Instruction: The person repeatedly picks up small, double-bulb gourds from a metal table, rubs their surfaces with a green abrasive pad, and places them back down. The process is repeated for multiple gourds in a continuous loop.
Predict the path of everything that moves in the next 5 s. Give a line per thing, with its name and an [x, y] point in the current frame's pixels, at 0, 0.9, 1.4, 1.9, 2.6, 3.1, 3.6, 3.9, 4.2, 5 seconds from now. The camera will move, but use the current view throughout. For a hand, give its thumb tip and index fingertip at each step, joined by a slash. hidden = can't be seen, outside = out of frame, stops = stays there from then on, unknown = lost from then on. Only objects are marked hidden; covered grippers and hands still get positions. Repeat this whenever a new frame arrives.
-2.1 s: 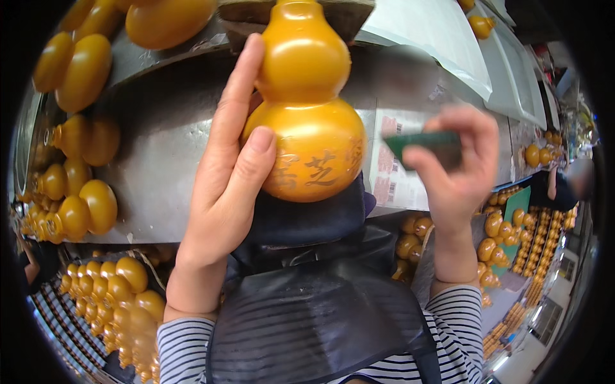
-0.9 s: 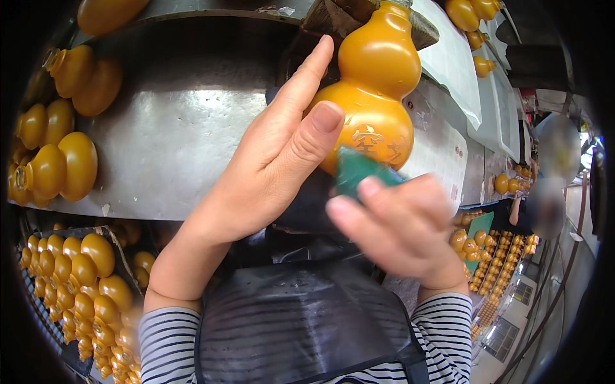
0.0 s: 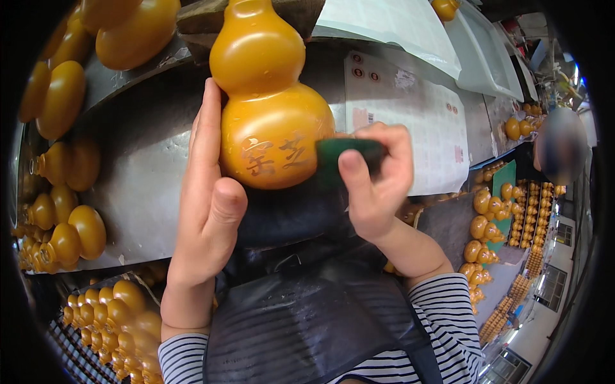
yellow gourd-shaped bottle: [269, 101] [256, 110] [266, 138] [271, 141] [249, 130] [228, 134] [252, 122] [252, 122] [254, 123] [265, 132]
green scraper pad: [346, 156] [361, 144] [371, 136] [411, 133] [429, 132] hidden hidden hidden hidden hidden
round blue logo decal: [449, 107] [449, 107] [449, 107] [449, 107] [449, 107] [449, 107] [426, 171] [419, 182] [408, 171] [254, 56]
left hand: [232, 221]/[218, 85] [282, 189]/[203, 77] [278, 217]/[215, 112] [267, 216]/[221, 138] [209, 219]/[153, 116] [125, 105]/[131, 74] [125, 139]/[128, 106] [137, 147]/[137, 105] [161, 146]/[165, 108] [232, 94]/[219, 48]
right hand: [338, 158]/[358, 138] [304, 171]/[304, 130] [352, 153]/[357, 106] [249, 146]/[203, 118] [432, 101]/[423, 110] [426, 159]/[430, 144] [407, 190]/[416, 167] [407, 197]/[420, 180] [412, 197]/[415, 191] [342, 147]/[283, 73]

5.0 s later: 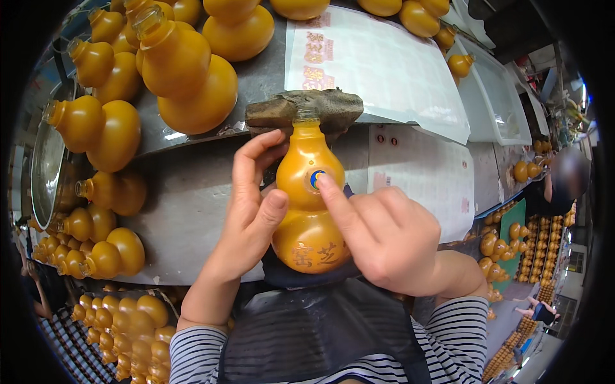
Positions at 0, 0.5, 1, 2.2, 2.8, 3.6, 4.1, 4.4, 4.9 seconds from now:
green scraper pad: hidden hidden hidden [326, 163] [330, 148] [343, 199] [344, 155] [342, 144] [333, 139]
left hand: [294, 189]/[276, 134] [313, 177]/[291, 136] [313, 177]/[292, 138] [335, 192]/[292, 137] [336, 192]/[295, 137] [280, 167]/[297, 134] [339, 189]/[290, 133] [307, 155]/[291, 133] [281, 143]/[295, 133]
right hand: [364, 225]/[331, 178] [325, 182]/[345, 177] [321, 180]/[345, 178] [325, 166]/[291, 123] [322, 148]/[291, 113] [350, 225]/[351, 219] [334, 155]/[335, 122] [336, 140]/[338, 114] [327, 142]/[326, 118]

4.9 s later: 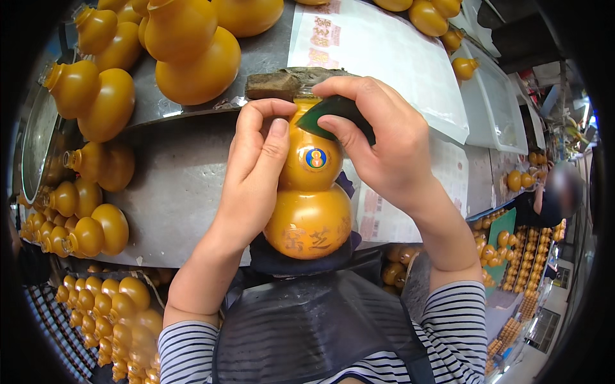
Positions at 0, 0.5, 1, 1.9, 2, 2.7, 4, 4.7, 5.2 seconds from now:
yellow gourd-shaped bottle: [308, 192] [302, 191] [307, 190] [344, 290] [373, 292] [431, 361] hidden hidden hidden
green scraper pad: [334, 118] [332, 194] [378, 119] hidden hidden hidden [465, 253] hidden hidden
round blue logo decal: [315, 158] [313, 157] [308, 156] [343, 291] [373, 292] hidden hidden hidden hidden
left hand: [280, 119]/[294, 111] [263, 118]/[286, 113] [291, 124]/[280, 100] [280, 192]/[280, 151] [297, 184]/[292, 129] [460, 242]/[462, 223] unknown
right hand: [328, 121]/[329, 95] [325, 203]/[326, 181] [368, 113]/[371, 100] [353, 270]/[370, 256] [394, 267]/[402, 257] [440, 367]/[436, 369] [482, 233]/[479, 231] [480, 187]/[476, 189] [474, 169]/[470, 172]

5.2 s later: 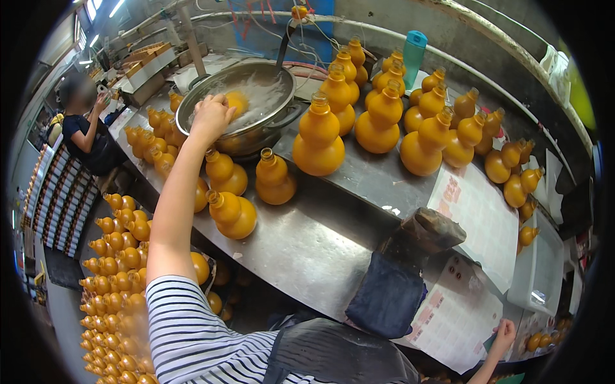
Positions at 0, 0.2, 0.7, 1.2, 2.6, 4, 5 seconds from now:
yellow gourd-shaped bottle: [233, 106] [233, 105] [235, 106] [236, 105] [232, 107] [187, 92] [383, 265]
barcode and text decal: [435, 299] [435, 299] [435, 299] [435, 299] [435, 299] [435, 299] [436, 346]
left hand: [233, 110]/[225, 108] [236, 111]/[228, 109] [234, 110]/[228, 108] [234, 110]/[228, 107] [233, 110]/[227, 107] [181, 68]/[183, 71] [403, 203]/[401, 198]
right hand: [504, 319]/[501, 321] [503, 323]/[500, 325] [501, 324]/[497, 326] [500, 323]/[497, 325] [497, 325]/[493, 326] [476, 347]/[469, 347] [426, 358]/[432, 351]

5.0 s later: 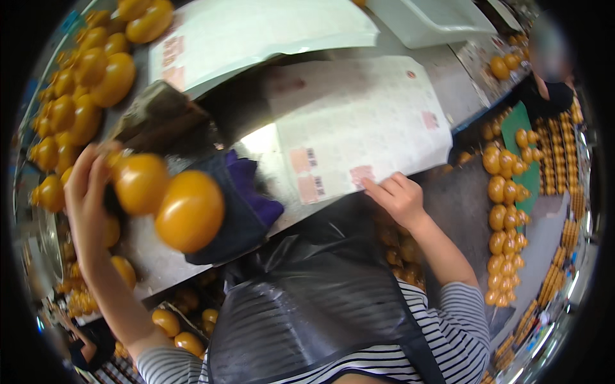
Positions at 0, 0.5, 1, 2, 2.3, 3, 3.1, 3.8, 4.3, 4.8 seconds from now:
green scraper pad: hidden [393, 207] [359, 201] [241, 181] [186, 195] [210, 202] [203, 208] [218, 196] [224, 209] [149, 209]
yellow gourd-shaped bottle: [168, 200] [172, 178] [185, 175] [178, 180] [176, 181] [174, 181] [178, 177] [180, 181] [173, 184] [180, 176]
barcode and text decal: [361, 177] [351, 175] [188, 225] [186, 215] [178, 216] [179, 213] [183, 212] [186, 213] [177, 216] [181, 223]
left hand: [96, 162]/[104, 151] [204, 234]/[155, 189] [209, 226]/[159, 187] [212, 235]/[180, 196] [215, 231]/[157, 187] [200, 231]/[161, 190] [207, 223]/[162, 191] [205, 228]/[164, 192] [177, 227]/[163, 192] [217, 236]/[156, 182]
right hand: [375, 191]/[369, 180] [365, 168]/[365, 173] [228, 227]/[204, 217] [216, 143]/[211, 116] [186, 188]/[159, 143] [209, 212]/[196, 183] [204, 199]/[193, 165] [212, 187]/[205, 147] [236, 225]/[212, 215] [159, 203]/[127, 195]

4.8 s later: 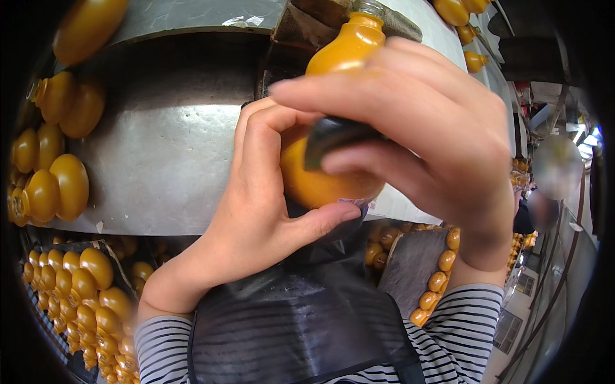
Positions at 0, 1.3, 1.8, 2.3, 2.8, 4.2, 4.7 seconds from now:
green scraper pad: [338, 142] [314, 180] [400, 193] [382, 62] hidden hidden hidden
yellow gourd-shaped bottle: [336, 120] [349, 119] [329, 112] [324, 119] [325, 122] [336, 111] [336, 109]
Chinese character decal: hidden hidden outside outside [450, 65] [387, 200] [380, 196]
left hand: [342, 215]/[302, 99] [253, 99]/[260, 64] [296, 203]/[283, 108] [307, 217]/[346, 193] [331, 204]/[363, 183] [330, 190]/[338, 130] [323, 192]/[335, 131]
right hand: [348, 144]/[318, 89] [321, 228]/[328, 203] [407, 185]/[398, 174] [383, 25]/[375, 13] [416, 84]/[420, 78] [352, 188]/[367, 138] [349, 186]/[364, 133]

